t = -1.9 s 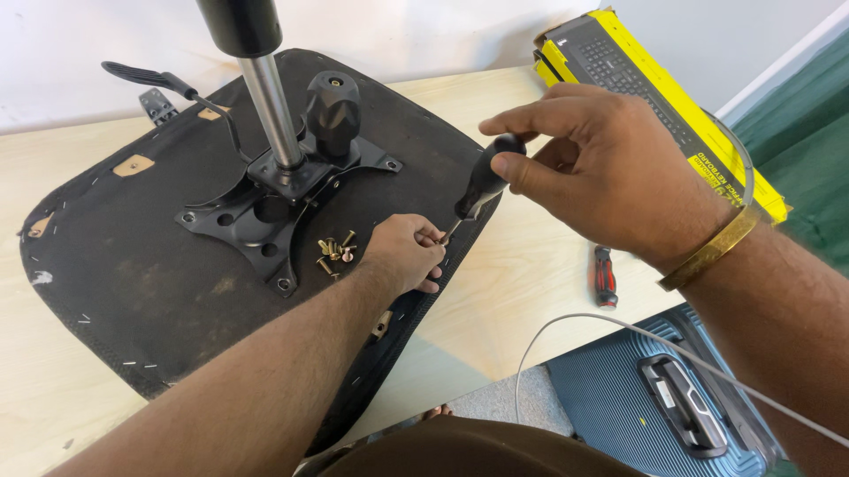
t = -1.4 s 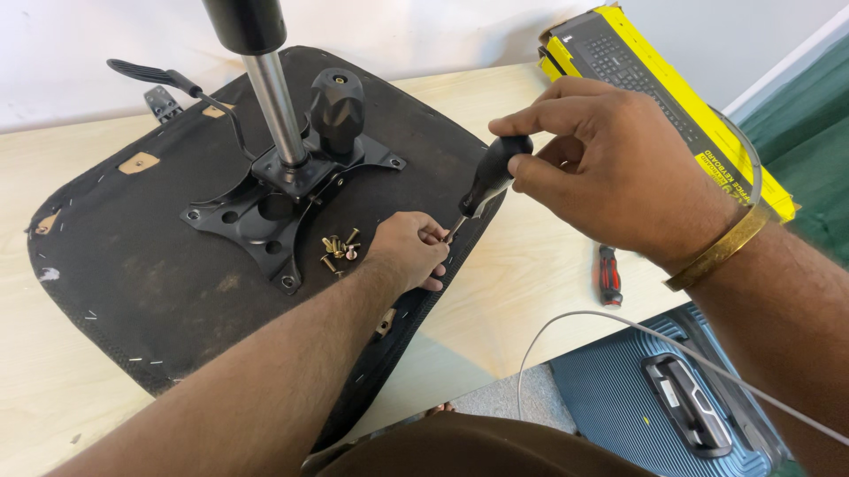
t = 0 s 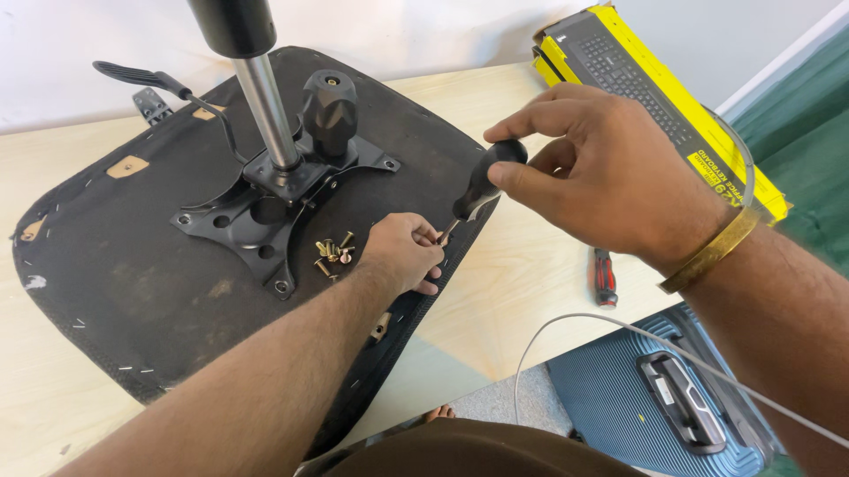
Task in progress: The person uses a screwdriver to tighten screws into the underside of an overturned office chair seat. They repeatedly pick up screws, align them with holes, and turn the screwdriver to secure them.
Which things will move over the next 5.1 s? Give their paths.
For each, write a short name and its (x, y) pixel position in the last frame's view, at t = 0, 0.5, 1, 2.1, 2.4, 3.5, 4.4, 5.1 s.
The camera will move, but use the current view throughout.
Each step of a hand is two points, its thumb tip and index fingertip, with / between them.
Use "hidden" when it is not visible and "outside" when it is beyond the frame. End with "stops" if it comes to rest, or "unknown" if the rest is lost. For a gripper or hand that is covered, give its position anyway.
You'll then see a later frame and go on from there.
right hand: (498, 174)/(497, 143) (500, 176)/(484, 135) (499, 177)/(494, 142) (505, 180)/(497, 138) (513, 182)/(504, 141) (518, 179)/(502, 138) (510, 178)/(499, 139) (505, 181)/(488, 128)

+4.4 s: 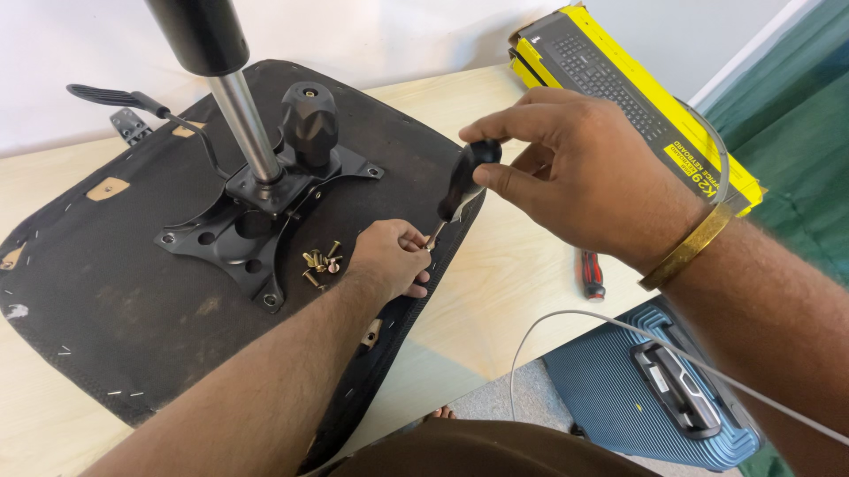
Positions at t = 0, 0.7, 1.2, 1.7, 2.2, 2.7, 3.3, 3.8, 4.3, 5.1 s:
right hand: (487, 181)/(475, 143) (482, 184)/(462, 133) (485, 189)/(469, 143) (489, 184)/(470, 148) (487, 183)/(474, 144) (487, 188)/(475, 152) (491, 189)/(478, 152) (480, 195)/(466, 157) (478, 199)/(456, 161) (487, 181)/(455, 148)

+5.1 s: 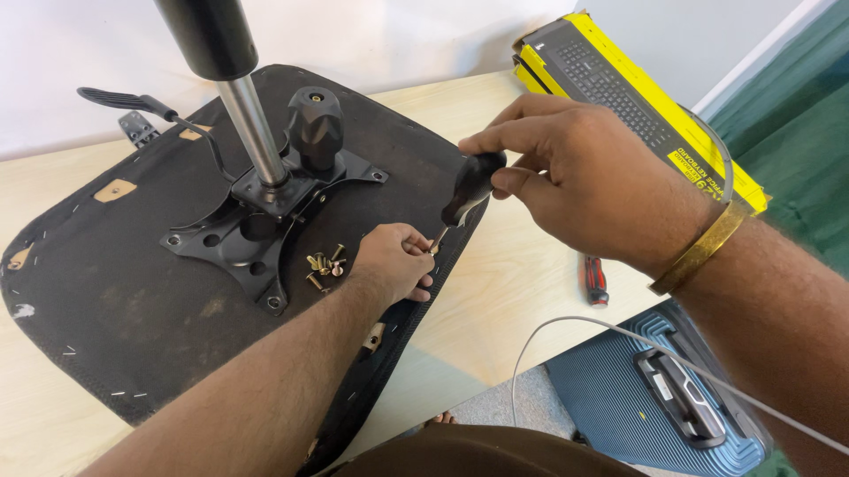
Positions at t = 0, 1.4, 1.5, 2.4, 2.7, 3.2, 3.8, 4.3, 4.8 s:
right hand: (493, 184)/(462, 152) (488, 196)/(480, 159) (483, 195)/(469, 154) (483, 194)/(496, 159) (478, 191)/(464, 144) (473, 187)/(466, 146) (470, 187)/(478, 146) (494, 188)/(475, 149) (467, 182)/(474, 146)

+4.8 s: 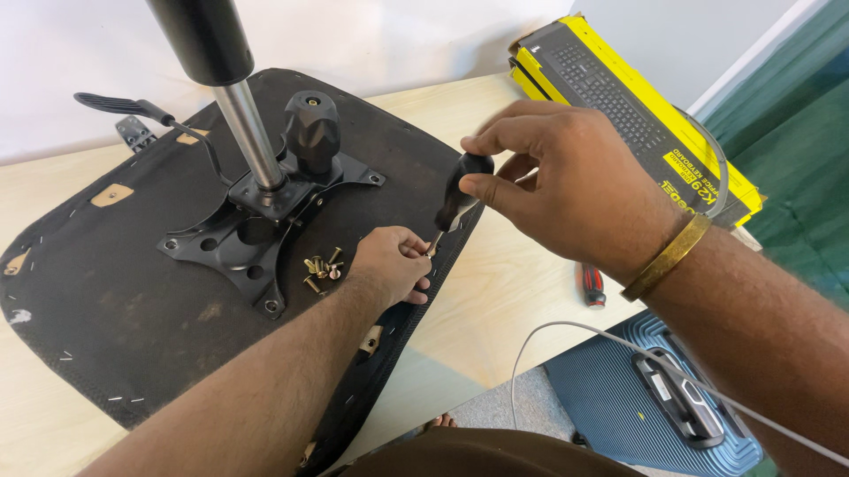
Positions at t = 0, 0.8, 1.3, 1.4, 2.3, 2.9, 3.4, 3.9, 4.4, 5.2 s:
right hand: (463, 187)/(470, 151) (478, 185)/(451, 153) (447, 196)/(457, 156) (470, 209)/(481, 172) (461, 203)/(485, 181) (472, 203)/(474, 175) (466, 198)/(478, 180) (461, 168)/(476, 162) (464, 163)/(500, 166) (479, 166)/(490, 161)

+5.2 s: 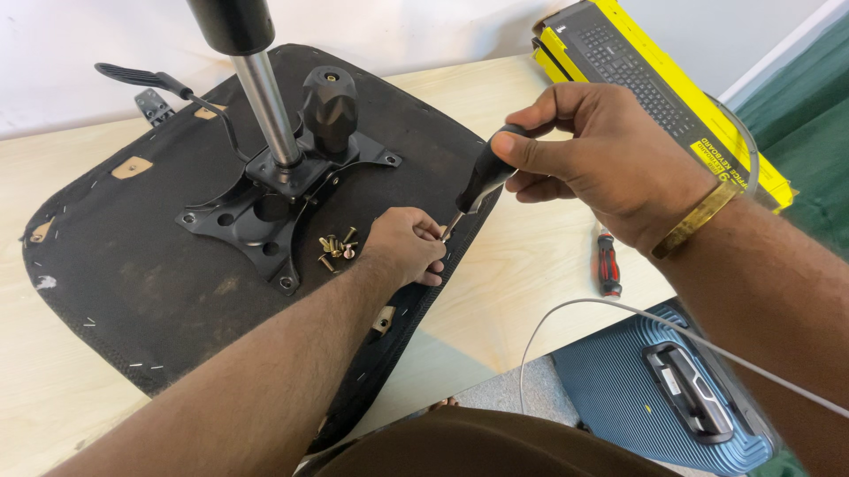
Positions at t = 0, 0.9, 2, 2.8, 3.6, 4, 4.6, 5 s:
dark steel screw: hidden hidden hidden (432, 241) (431, 242) (430, 246) (370, 256) (370, 256)
left hand: (443, 249)/(443, 239) (440, 247)/(440, 239) (441, 249)/(442, 240) (441, 256)/(440, 239) (437, 258)/(439, 239) (436, 257)/(439, 240) (360, 224)/(363, 222) (344, 211)/(359, 211)
right hand: (503, 147)/(514, 143) (495, 158)/(508, 147) (487, 156)/(509, 152) (496, 164)/(499, 141) (485, 155)/(505, 133) (476, 148)/(511, 133) (473, 152)/(506, 139) (478, 146)/(507, 136)

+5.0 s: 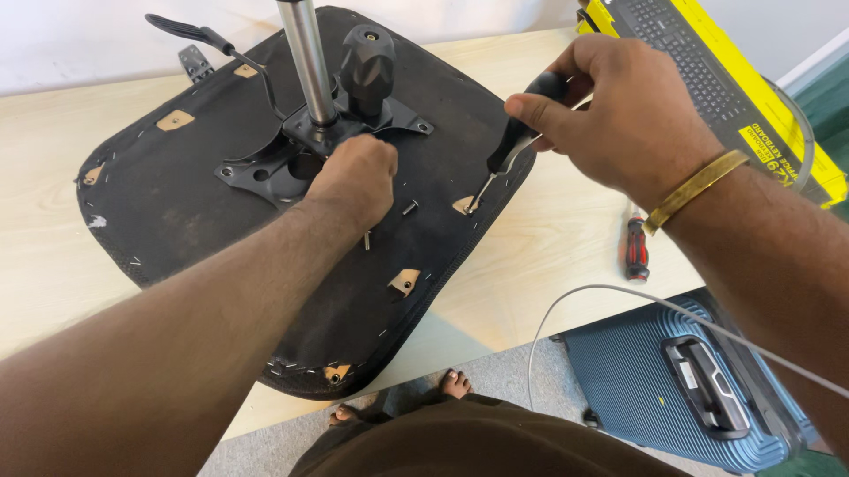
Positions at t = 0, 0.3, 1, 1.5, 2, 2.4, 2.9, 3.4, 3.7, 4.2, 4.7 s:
black-handled screwdriver: (515, 136) (522, 137) (514, 153) (505, 190) (492, 199) (470, 214) (457, 207) (455, 208) (454, 211) (446, 216) (443, 217)
brass screw: hidden (415, 205) (408, 279) (406, 273) (413, 270) (413, 273) (408, 270) (405, 277) stops
left hand: (378, 173)/(392, 176) (413, 207)/(412, 204) (403, 280)/(406, 282) (408, 278)/(411, 257) (409, 278)/(408, 277) (410, 281)/(412, 280) (406, 281)/(406, 279) stops
right hand: (519, 108)/(550, 100) (530, 107)/(556, 96) (534, 151)/(558, 96) (531, 191)/(545, 142) (502, 200)/(523, 149) (470, 230)/(494, 168) (452, 223)/(482, 161) (450, 223)/(488, 163) (449, 232)/(485, 172) (436, 234)/(478, 177) (426, 243)/(444, 189)

